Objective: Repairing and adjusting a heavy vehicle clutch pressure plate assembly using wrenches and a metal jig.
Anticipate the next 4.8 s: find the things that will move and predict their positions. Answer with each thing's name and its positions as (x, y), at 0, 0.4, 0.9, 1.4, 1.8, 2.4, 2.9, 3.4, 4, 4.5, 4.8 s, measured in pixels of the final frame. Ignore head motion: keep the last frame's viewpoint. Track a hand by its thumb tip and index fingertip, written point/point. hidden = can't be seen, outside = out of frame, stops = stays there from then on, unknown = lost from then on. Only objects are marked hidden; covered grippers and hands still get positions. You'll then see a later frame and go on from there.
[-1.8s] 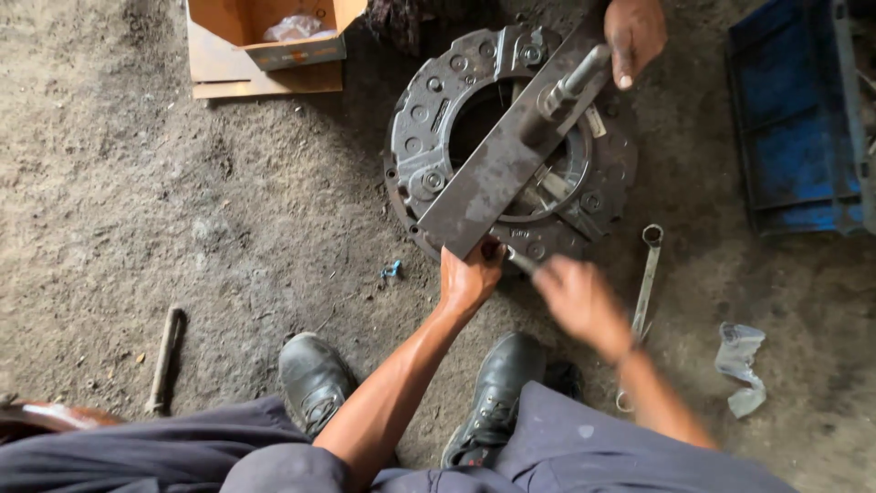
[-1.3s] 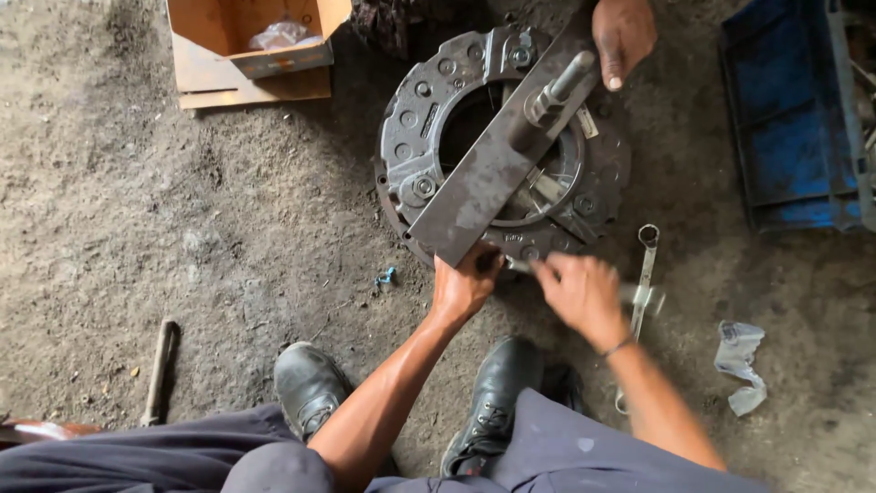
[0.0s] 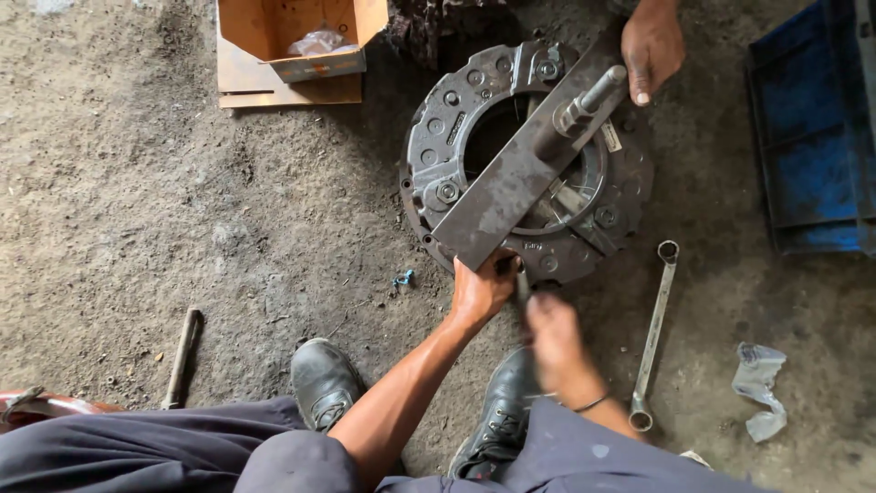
silver double-ended ring spanner: (534, 326) (586, 295) (483, 331) (595, 256) (473, 334) (593, 282) (557, 324) (571, 306) (591, 256) (496, 333) (600, 285)
right hand: (531, 300)/(524, 306) (549, 280)/(551, 278) (500, 309)/(492, 297) (544, 257)/(551, 256) (496, 312)/(481, 296) (548, 270)/(550, 269) (532, 286)/(533, 300) (532, 277)/(539, 281) (538, 259)/(556, 259) (494, 319)/(491, 323) (552, 268)/(562, 276)

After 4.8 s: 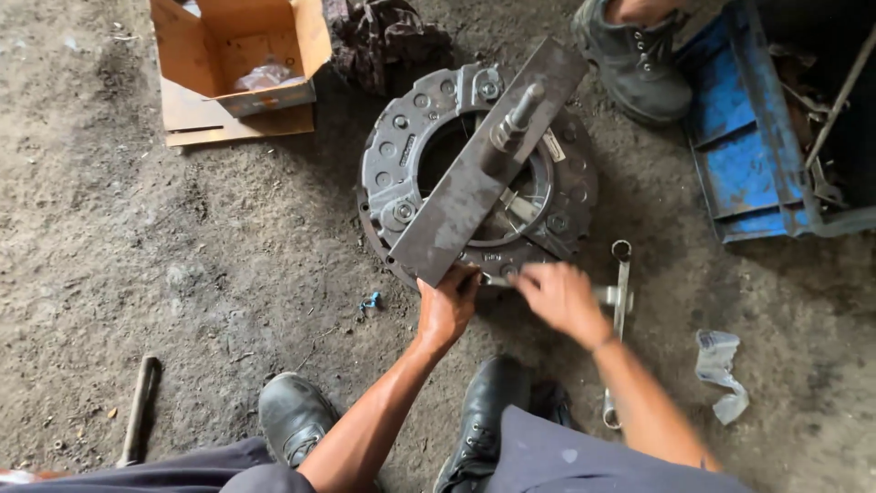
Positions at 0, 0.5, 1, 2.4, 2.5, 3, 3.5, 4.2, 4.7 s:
silver double-ended ring spanner: (558, 288) (534, 331) (550, 314) (540, 324) (555, 295) (490, 334) (555, 284) (516, 343) (555, 304)
right hand: (512, 276)/(523, 282) (503, 304)/(511, 314) (519, 294)/(526, 310) (517, 297)/(521, 314) (526, 285)/(534, 289) (491, 331)/(482, 338) (520, 283)/(532, 288) (509, 330)/(505, 332) (527, 294)/(537, 297)

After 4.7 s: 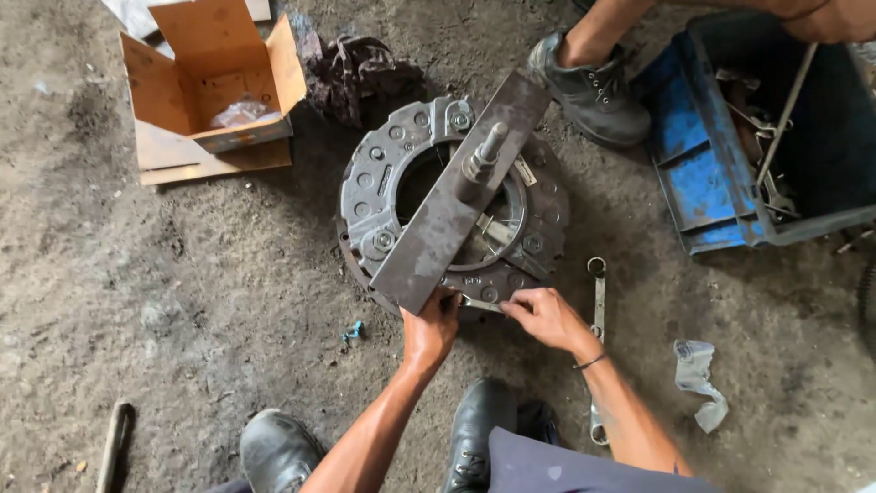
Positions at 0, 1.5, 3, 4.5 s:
silver double-ended ring spanner: (531, 316) (476, 369) (492, 366) (517, 361)
right hand: (504, 308)/(514, 311) (475, 361)/(477, 376) (484, 362)/(480, 368) (503, 361)/(520, 358)

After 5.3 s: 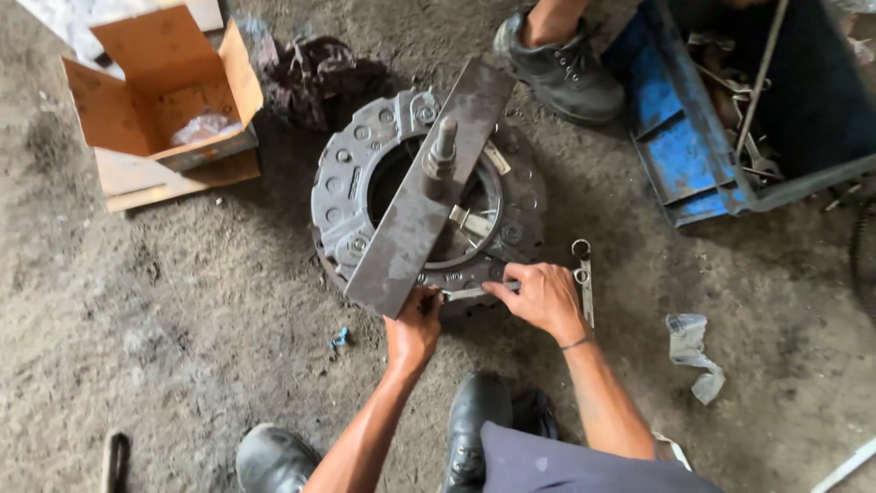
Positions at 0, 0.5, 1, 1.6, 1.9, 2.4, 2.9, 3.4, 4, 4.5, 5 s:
silver double-ended ring spanner: (515, 285) (502, 352) (541, 328) (586, 246) (457, 22) (435, 92) (415, 89) (352, 91) (327, 197) (326, 216) (298, 213)
left hand: (440, 294)/(433, 289) (447, 299)/(438, 295) (431, 333)/(426, 317) (302, 264)/(301, 256) (327, 253)/(319, 238) (340, 262)/(333, 241) (334, 270)/(330, 249) (208, 151)/(234, 160) (328, 124)/(308, 118) (344, 151)/(328, 129) (345, 151)/(327, 128)
right hand: (486, 293)/(511, 290) (493, 346)/(496, 350) (533, 321)/(529, 333) (560, 250)/(568, 271) (445, 27)/(453, 68) (410, 90)/(446, 141) (391, 85)/(417, 120) (325, 86)/(348, 87) (326, 185)/(324, 181) (325, 206)/(322, 209) (287, 254)/(271, 269)

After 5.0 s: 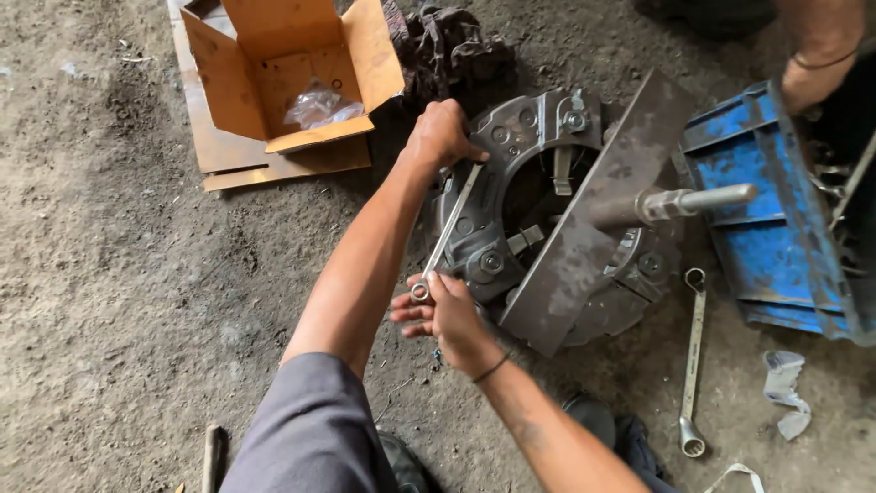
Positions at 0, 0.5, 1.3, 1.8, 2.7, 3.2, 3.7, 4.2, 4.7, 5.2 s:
silver double-ended ring spanner: (449, 227) (400, 177) (455, 220) (441, 215) (391, 161) (388, 165) (454, 238) (445, 224) (383, 162) (444, 222)
left hand: (482, 161)/(459, 132) (477, 166)/(452, 136) (479, 157)/(454, 133) (471, 151)/(453, 136) (473, 161)/(443, 127) (464, 154)/(439, 145) (475, 166)/(448, 139) (478, 159)/(449, 127) (459, 148)/(429, 111) (578, 34)/(545, 58)
right hand: (438, 268)/(415, 281) (355, 174)/(336, 182) (436, 254)/(421, 273) (416, 242)/(411, 270) (365, 174)/(339, 192) (343, 161)/(330, 162) (442, 275)/(424, 285) (422, 265)/(403, 280) (335, 166)/(314, 180) (423, 258)/(373, 296)

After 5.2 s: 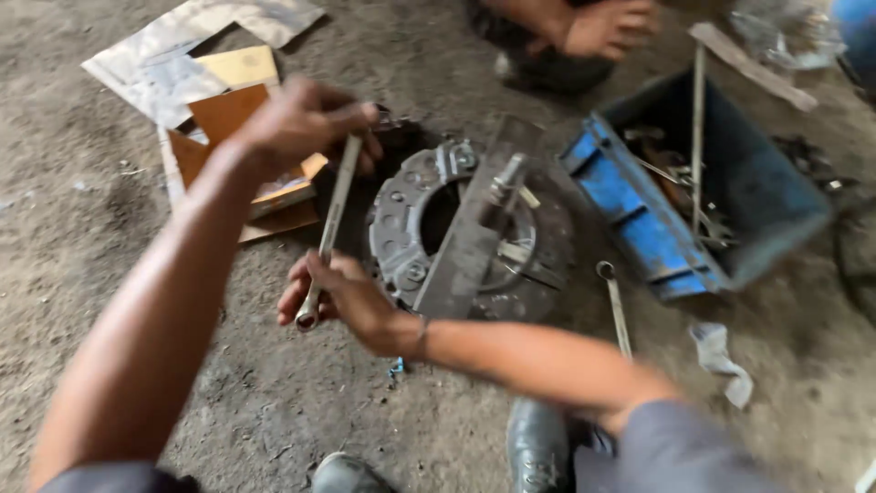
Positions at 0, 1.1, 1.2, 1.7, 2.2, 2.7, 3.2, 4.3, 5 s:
silver double-ended ring spanner: (331, 226) (580, 215) (579, 211) (582, 217) (549, 238) (584, 218) (591, 210) (575, 239) (556, 338)
left hand: (371, 109)/(374, 126) (494, 269)/(457, 211) (492, 272)/(453, 214) (493, 267)/(458, 211) (493, 266)/(458, 212) (494, 264)/(456, 210) (491, 265)/(454, 211) (499, 261)/(456, 211) (480, 244)/(442, 215)
right hand: (315, 246)/(293, 281) (549, 195)/(552, 204) (549, 196)/(552, 208) (588, 217)/(595, 233) (551, 252)/(554, 266) (593, 217)/(606, 232) (596, 209)/(611, 233) (590, 256)/(584, 280) (574, 354)/(568, 368)

